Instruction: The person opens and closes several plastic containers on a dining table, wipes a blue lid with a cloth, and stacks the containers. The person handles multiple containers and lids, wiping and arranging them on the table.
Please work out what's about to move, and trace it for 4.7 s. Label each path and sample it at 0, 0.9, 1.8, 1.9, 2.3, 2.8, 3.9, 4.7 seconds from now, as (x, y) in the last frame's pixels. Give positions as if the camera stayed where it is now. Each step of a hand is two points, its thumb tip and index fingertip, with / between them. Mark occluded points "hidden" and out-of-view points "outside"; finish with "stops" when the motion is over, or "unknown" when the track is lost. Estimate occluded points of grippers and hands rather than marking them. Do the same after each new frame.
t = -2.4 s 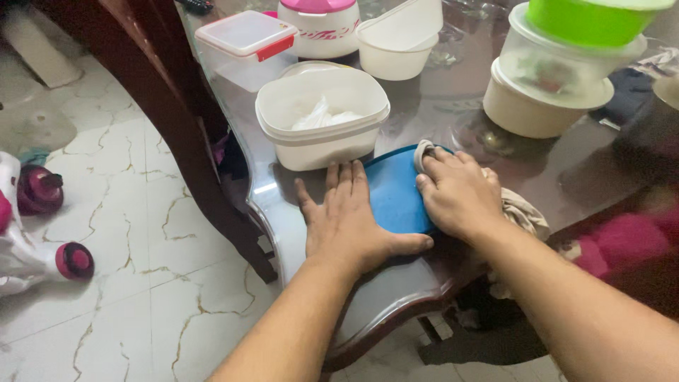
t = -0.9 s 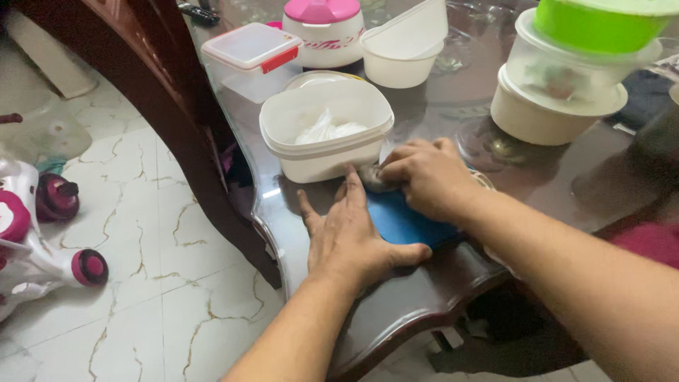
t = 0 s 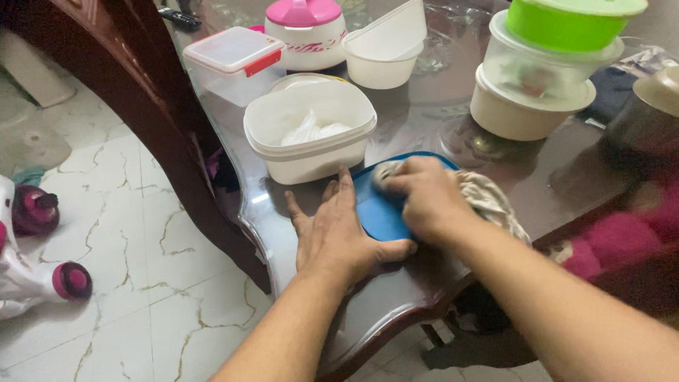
blue plastic lid with printed label: (403, 197) (413, 201) (407, 202) (409, 205) (403, 163) (421, 159) (479, 17) outside
beige cloth: (480, 198) (446, 185) (487, 212) (487, 220) (520, 185) (488, 226) outside outside
left hand: (409, 256)/(334, 165) (413, 258)/(338, 164) (408, 261)/(346, 167) (405, 263)/(347, 169) (392, 198)/(369, 189) (347, 151)/(399, 155) (484, 27)/outside outside
right hand: (414, 200)/(384, 185) (458, 189)/(435, 173) (431, 225)/(406, 212) (428, 235)/(400, 224) (537, 166)/(516, 135) (400, 201)/(382, 165) outside outside

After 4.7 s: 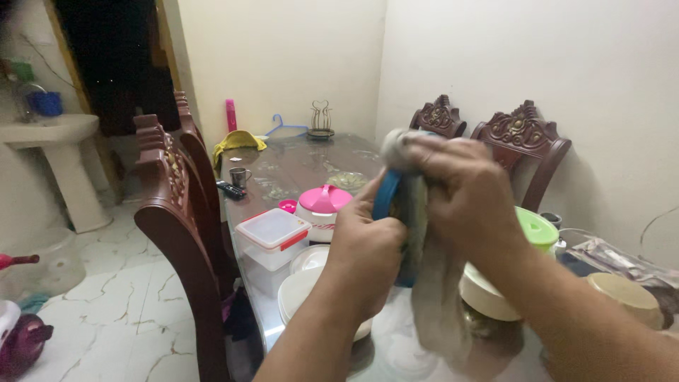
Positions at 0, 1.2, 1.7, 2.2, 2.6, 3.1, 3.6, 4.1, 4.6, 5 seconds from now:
blue plastic lid with printed label: (401, 212) (385, 202) (382, 206) (392, 194) (395, 197) (380, 219) (371, 212) (344, 216) (358, 227) (332, 232)
beige cloth: (435, 260) (421, 242) (379, 144) (453, 208) (442, 228) (404, 257) (438, 241) (414, 298) (369, 171) (389, 247)
left hand: (405, 229)/(410, 166) (388, 216)/(401, 172) (396, 212)/(405, 186) (387, 215)/(399, 182) (388, 222)/(403, 188) (383, 233)/(396, 205) (365, 232)/(364, 201) (328, 225)/(325, 203) (300, 207)/(341, 192) (257, 222)/(327, 218)
right hand: (431, 173)/(409, 147) (407, 165)/(381, 135) (396, 167)/(371, 154) (443, 144)/(410, 122) (448, 152)/(421, 129) (410, 184)/(380, 150) (427, 189)/(414, 180) (393, 240)/(396, 255) (378, 186)/(369, 177) (325, 284)/(293, 266)

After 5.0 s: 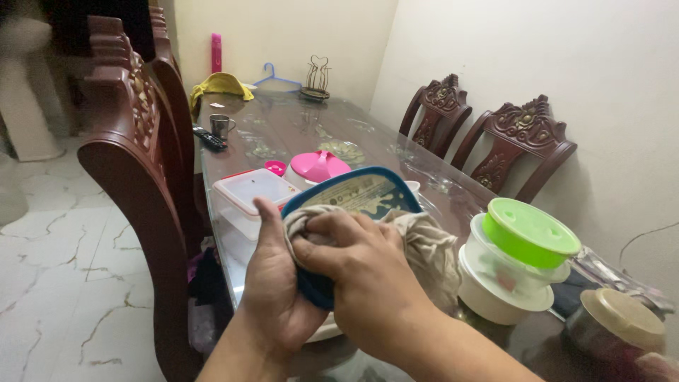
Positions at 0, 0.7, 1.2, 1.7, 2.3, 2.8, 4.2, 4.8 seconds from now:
blue plastic lid with printed label: (350, 218) (341, 216) (354, 226) (385, 225) (425, 232) (409, 224) (399, 188) (399, 233)
beige cloth: (416, 244) (372, 167) (379, 236) (445, 341) (425, 249) (401, 252) (380, 261) (448, 279)
left hand: (257, 194)/(345, 199) (304, 181)/(346, 173) (311, 195)/(359, 202) (319, 193)/(358, 192) (377, 203)/(421, 201) (351, 207)/(387, 198) (319, 183)/(370, 174) (349, 206)/(372, 206)
right hand: (333, 278)/(296, 253) (381, 192)/(365, 172) (361, 288)/(331, 272) (461, 308)/(456, 298) (413, 212)/(426, 179) (391, 223)/(389, 195) (378, 265)/(386, 236) (487, 240)/(465, 225)

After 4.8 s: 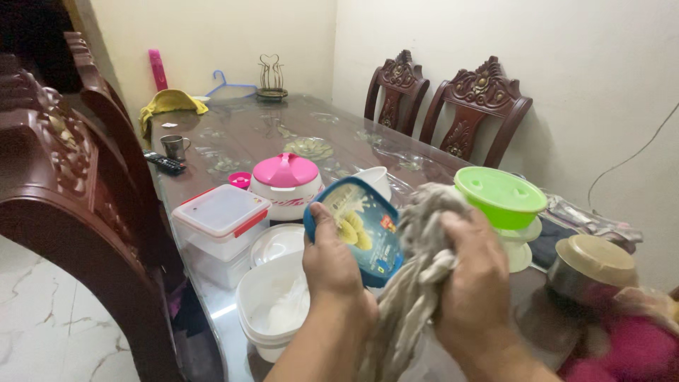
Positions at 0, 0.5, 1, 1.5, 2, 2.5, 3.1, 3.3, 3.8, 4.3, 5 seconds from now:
blue plastic lid with printed label: (356, 230) (401, 252) (414, 291) stops
beige cloth: (419, 265) (501, 282) (484, 285) (475, 268) (412, 143) (391, 152) (444, 207) (408, 198) (497, 241) (480, 235) (472, 225)
white oblong plastic tub with a bag inside: (284, 306) (284, 306) (306, 295) (316, 280) (416, 239) (424, 235) (451, 210) (433, 229) (438, 188) (453, 178) (464, 176)
left hand: (309, 206)/(336, 201) (404, 246)/(346, 252) (312, 324)/(288, 295) (325, 297)/(303, 289) (402, 184)/(388, 200) (411, 195)/(390, 185) (422, 206)/(393, 186) (410, 202)/(383, 187) (414, 164)/(382, 162) (346, 84)/(360, 170) (347, 84)/(364, 167)
right hand: (452, 219)/(428, 206) (545, 221)/(530, 220) (506, 215)/(505, 211) (500, 205)/(490, 193) (405, 160)/(399, 153) (385, 156)/(374, 139) (424, 120)/(408, 121) (413, 142)/(404, 127) (465, 93)/(453, 113) (493, 76)/(463, 97) (445, 113)/(430, 118)

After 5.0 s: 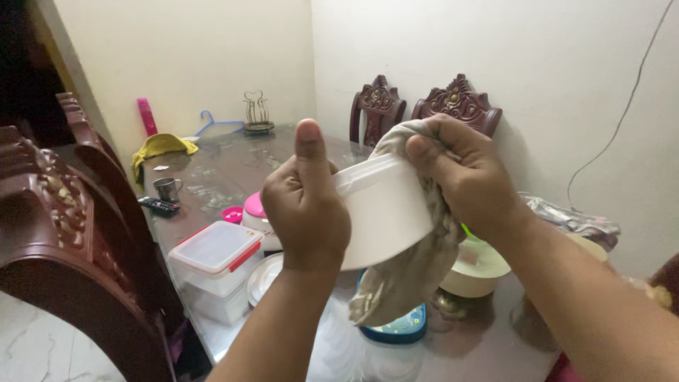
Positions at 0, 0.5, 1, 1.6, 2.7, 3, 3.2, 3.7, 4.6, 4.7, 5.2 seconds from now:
beige cloth: (426, 239) (401, 250) (451, 259) (441, 261) (452, 274) (413, 299) (427, 315) (426, 265) (444, 225) (449, 210) (368, 194)
white oblong plastic tub with a bag inside: (377, 210) (361, 223) (368, 217) (361, 220) (342, 213) (320, 238) (361, 232) (337, 224) (355, 221) (351, 217) (318, 196)
left hand: (301, 132)/(328, 197) (300, 137)/(326, 200) (334, 109)/(340, 166) (299, 118)/(317, 195) (274, 224)/(305, 200) (259, 254)/(296, 220) (295, 224)/(318, 217) (277, 213)/(323, 216) (302, 232)/(348, 228) (297, 232)/(347, 224) (284, 202)/(323, 182)
right hand: (390, 146)/(380, 150) (364, 167)/(361, 166) (384, 146)/(387, 148) (384, 155)/(379, 169) (484, 152)/(448, 178) (387, 187)/(397, 202) (432, 192)/(390, 213) (427, 180)/(410, 170) (469, 139)/(440, 144) (491, 120)/(456, 128) (350, 212)/(355, 175)

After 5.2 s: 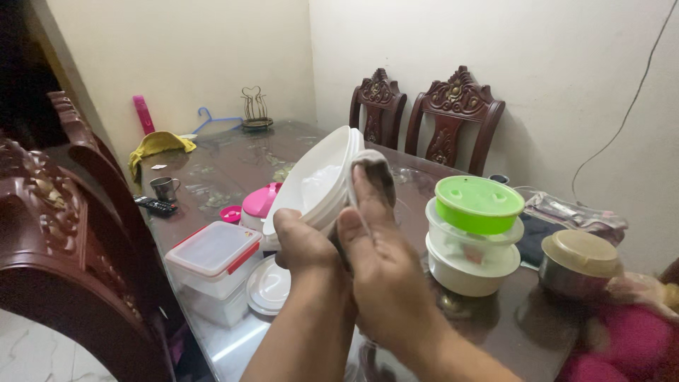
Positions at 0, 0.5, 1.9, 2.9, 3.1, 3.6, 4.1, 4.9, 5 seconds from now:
beige cloth: (371, 191) (427, 267) (380, 307) (424, 292) (428, 281) (358, 292) (460, 158) (413, 263) (424, 256)
white oblong plastic tub with a bag inside: (320, 193) (373, 194) (356, 216) (384, 213) (376, 210) (349, 183) (377, 165) (409, 156) (412, 156)
left hand: (286, 200)/(326, 179) (352, 194)/(388, 199) (338, 203)/(302, 204) (295, 179)/(329, 197) (325, 186)/(356, 197) (309, 178)/(321, 182) (316, 178)/(360, 176) (323, 171)/(352, 161) (324, 169)/(352, 158)
right hand: (353, 210)/(357, 171) (441, 126)/(392, 146) (421, 184)/(431, 194) (434, 153)/(404, 169) (451, 131)/(400, 165) (409, 186)/(414, 178) (498, 128)/(425, 114) (490, 113)/(447, 86) (457, 117)/(435, 81)

